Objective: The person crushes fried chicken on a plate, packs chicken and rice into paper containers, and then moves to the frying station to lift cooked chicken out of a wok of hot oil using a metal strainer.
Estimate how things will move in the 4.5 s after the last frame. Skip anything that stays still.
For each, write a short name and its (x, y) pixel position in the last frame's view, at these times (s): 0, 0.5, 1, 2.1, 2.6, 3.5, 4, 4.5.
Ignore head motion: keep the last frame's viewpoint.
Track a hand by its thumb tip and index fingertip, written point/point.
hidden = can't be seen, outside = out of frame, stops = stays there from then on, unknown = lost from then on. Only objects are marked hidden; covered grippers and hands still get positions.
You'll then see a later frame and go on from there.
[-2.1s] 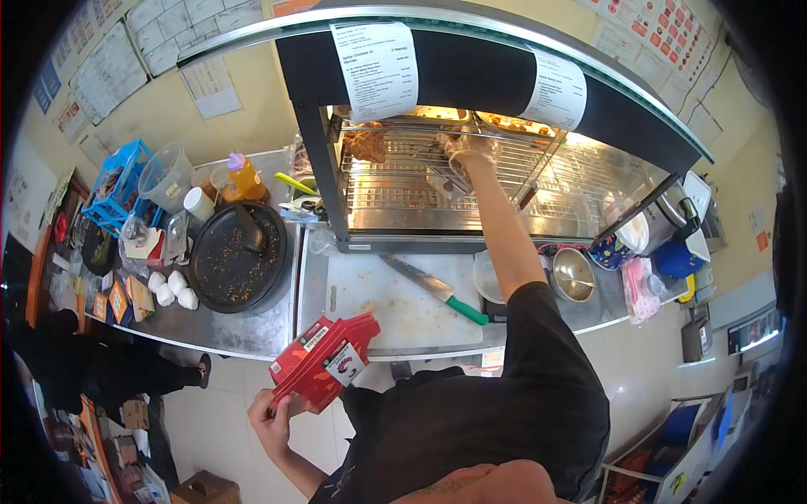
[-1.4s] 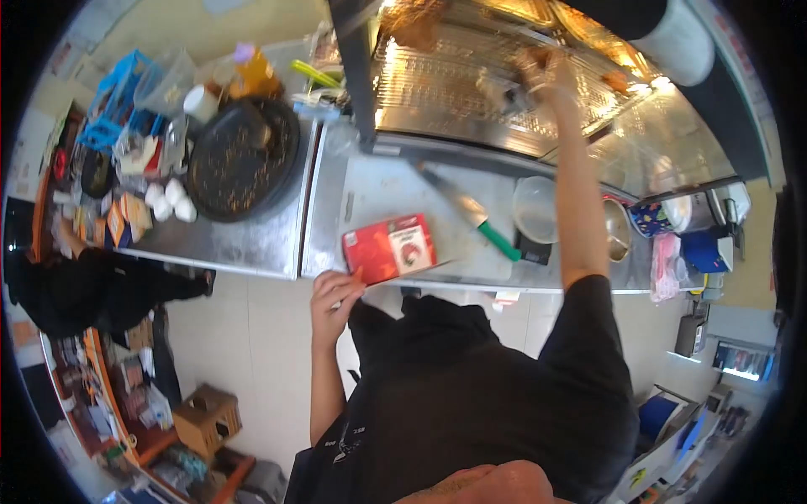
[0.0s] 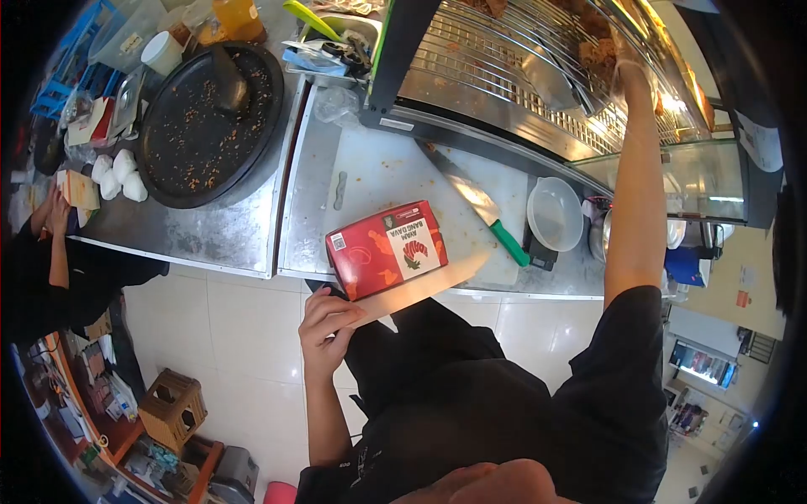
red paper takeaway box: (387, 251) (372, 246) (371, 241) (377, 249) (384, 242) (382, 239) stops
large fried chicken piece: (598, 58) (598, 49) (601, 174) (198, 171) stops
tapered fried chicken piece: hidden (579, 42) (566, 106) (199, 124) stops
right hand: (597, 41)/(610, 25) (579, 60)/(595, 39) (594, 198)/(593, 125) (366, 148)/(365, 133) outside outside (597, 11)/(602, 5) (636, 33)/(632, 28)

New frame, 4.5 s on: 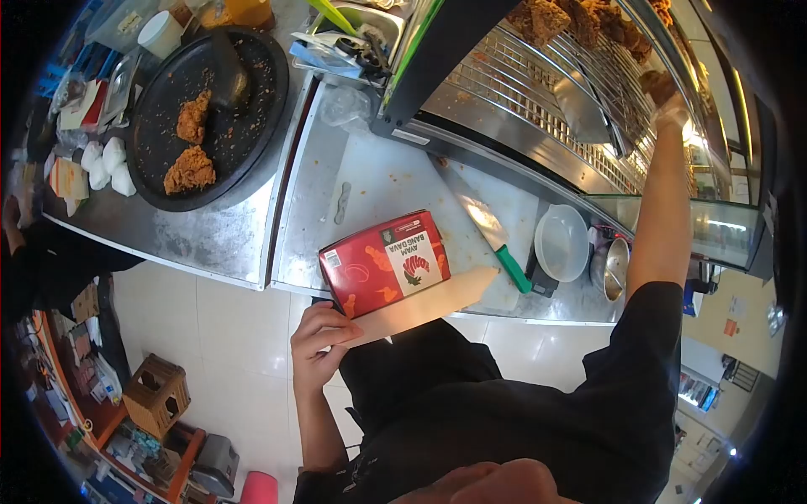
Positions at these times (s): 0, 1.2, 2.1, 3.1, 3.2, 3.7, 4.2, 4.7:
red paper takeaway box: (385, 263) (390, 258) (390, 255) (391, 278) (397, 276) (405, 266) stops
left hand: (359, 337)/(355, 333) (360, 333)/(355, 328) (359, 335)/(366, 326) (376, 352)/(382, 342) stops
right hand: (672, 69)/(667, 63) (668, 69)/(670, 66) (670, 65)/(674, 61) (655, 64)/(661, 59) (659, 68)/(665, 63) (666, 98)/(673, 92) (620, 77)/(641, 65) (622, 89)/(635, 74)

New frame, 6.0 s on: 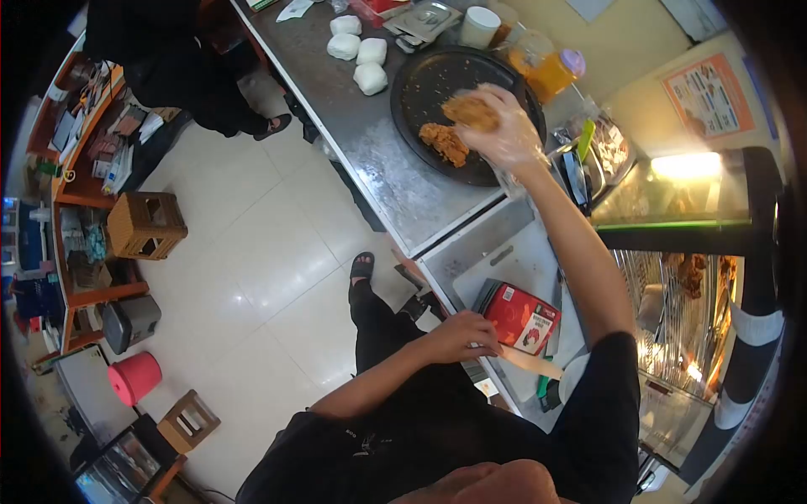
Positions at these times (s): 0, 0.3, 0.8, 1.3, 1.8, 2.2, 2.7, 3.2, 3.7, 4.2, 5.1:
red paper takeaway box: (520, 319) (508, 316) (533, 328) stops
craggy fried chicken piece: (460, 108) (449, 77) (460, 88) stops
small round fried chicken piece: (480, 118) (428, 97) (446, 110) stops
dark fried chicken piece: hidden hidden hidden hidden (689, 273) (693, 291) (698, 282) (691, 316) hidden hidden hidden
crispy fried chicken piece: hidden hidden hidden hidden hidden (698, 268) (698, 268) (698, 268) hidden hidden (697, 303)
right hand: (463, 129)/(472, 95) (425, 106)/(436, 77) (662, 281)/(671, 272) (682, 257)/(688, 250) (687, 269)/(696, 262) (689, 299)/(698, 292) (694, 285)/(707, 282) (689, 324)/(697, 327) (703, 242)/(712, 243) (712, 269)/(713, 269) (711, 307)/(704, 291)

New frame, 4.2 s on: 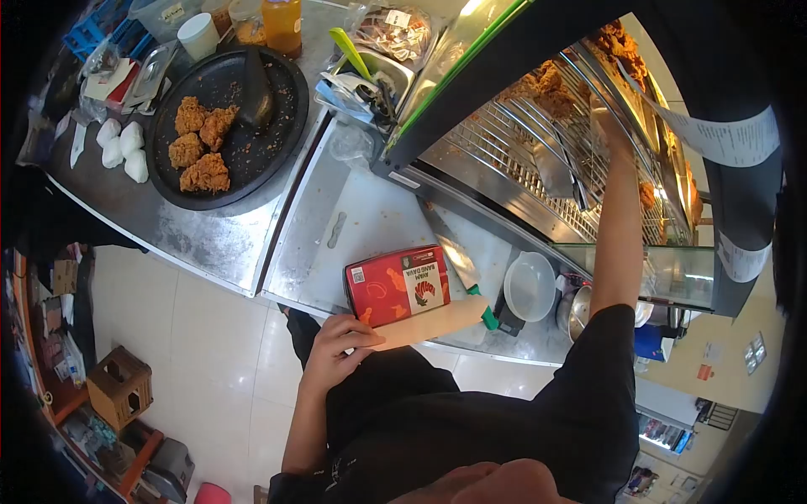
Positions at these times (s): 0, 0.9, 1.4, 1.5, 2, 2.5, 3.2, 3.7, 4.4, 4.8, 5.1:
red paper takeaway box: (397, 285) (396, 291) (401, 291) (402, 291) (402, 294) (400, 292) (416, 295) (412, 299) (423, 293) (433, 290) (447, 288)
thick fried chicken piece: (551, 91) (551, 91) (551, 91) (551, 91) (551, 91) (554, 98) (573, 115) (585, 128) stops
left hand: (374, 349)/(378, 339) (374, 353)/(379, 343) (373, 354)/(381, 343) (372, 353)/(381, 342) (374, 352)/(381, 341) (374, 350)/(382, 340) (380, 355)/(388, 347) (378, 357)/(387, 347) (388, 346)/(394, 338) (406, 337)/(409, 326) (404, 314)/(426, 294)
right hand: (612, 79)/(614, 79) (638, 125)/(615, 111) (580, 91)/(590, 78) (565, 91)/(575, 76) (539, 47)/(549, 36) (549, 111)/(565, 78) (554, 96)/(563, 85) (536, 123)/(536, 84) (513, 110)/(529, 69) (534, 282)/(534, 271) (556, 290)/(559, 280)

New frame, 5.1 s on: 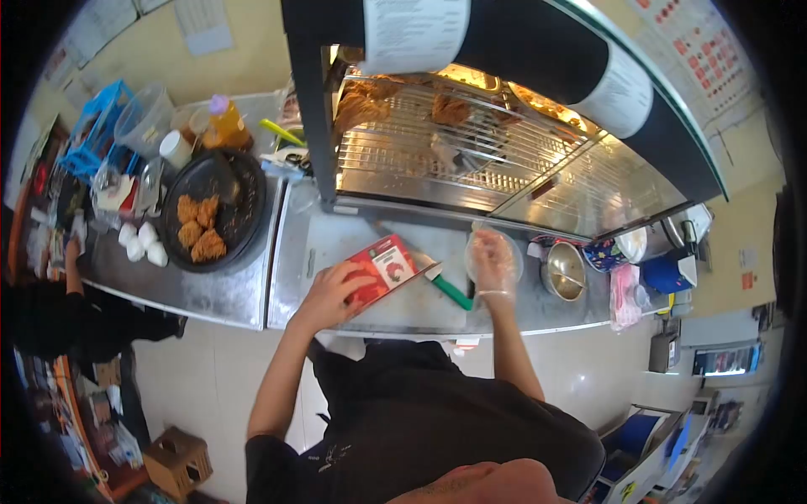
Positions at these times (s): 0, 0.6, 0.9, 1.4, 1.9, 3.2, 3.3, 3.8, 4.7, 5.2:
red paper takeaway box: (378, 271) (394, 263) (389, 275) stops
black stone pestle: (227, 180) (227, 180) (227, 180) (233, 198) (211, 190) (186, 220) (188, 221) (184, 221) (241, 209) (247, 207)
left hand: (357, 302)/(367, 281) (389, 310)/(379, 274) (345, 311)/(334, 286) (171, 335)/(168, 328) (179, 287)/(178, 281) (183, 287)/(182, 281) (182, 287)/(181, 280) (185, 289)/(183, 283) (192, 289)/(193, 284) (198, 291)/(199, 286)
right hand: (478, 245)/(479, 236) (409, 257)/(409, 242) (232, 210)/(211, 208) (221, 184)/(215, 186) (195, 205)/(207, 186) (164, 219)/(186, 219) (165, 220)/(188, 217) (164, 220)/(186, 222) (231, 219)/(261, 213) (235, 224)/(263, 209)

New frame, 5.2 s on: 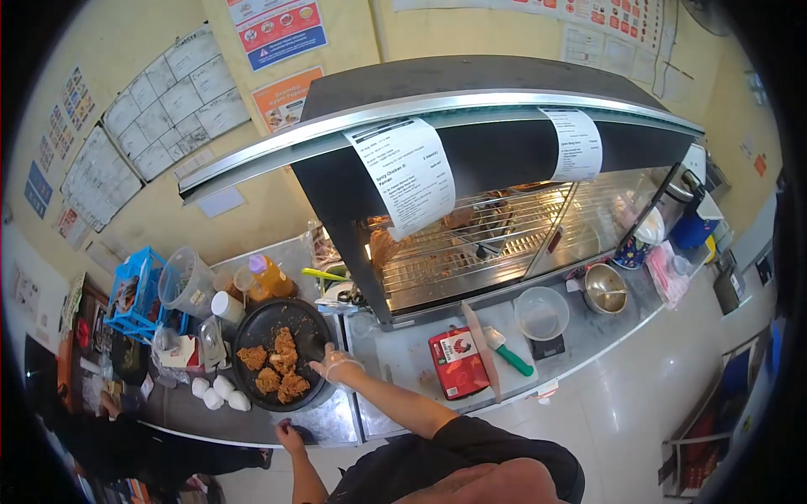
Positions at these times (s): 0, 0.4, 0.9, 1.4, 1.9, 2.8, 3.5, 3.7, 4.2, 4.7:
black stone pestle: (317, 346) (318, 346) (322, 346) (323, 345) (310, 340) (273, 364) (285, 377) (265, 373) (274, 380) (297, 375)
left hand: (288, 425)/(288, 420) (295, 398)/(295, 393) (541, 243)/(548, 211) (568, 231)/(576, 197) (519, 304)/(530, 264) (252, 442)/(252, 437) (257, 420)/(253, 416) stops
right hand: (313, 364)/(332, 345) (317, 362)/(333, 350) (324, 360)/(332, 352) (326, 362)/(335, 357) (312, 363)/(329, 344) (271, 371)/(287, 349) (278, 382)/(296, 355) (258, 382)/(282, 359) (269, 390)/(290, 370) (291, 378)/(315, 366)

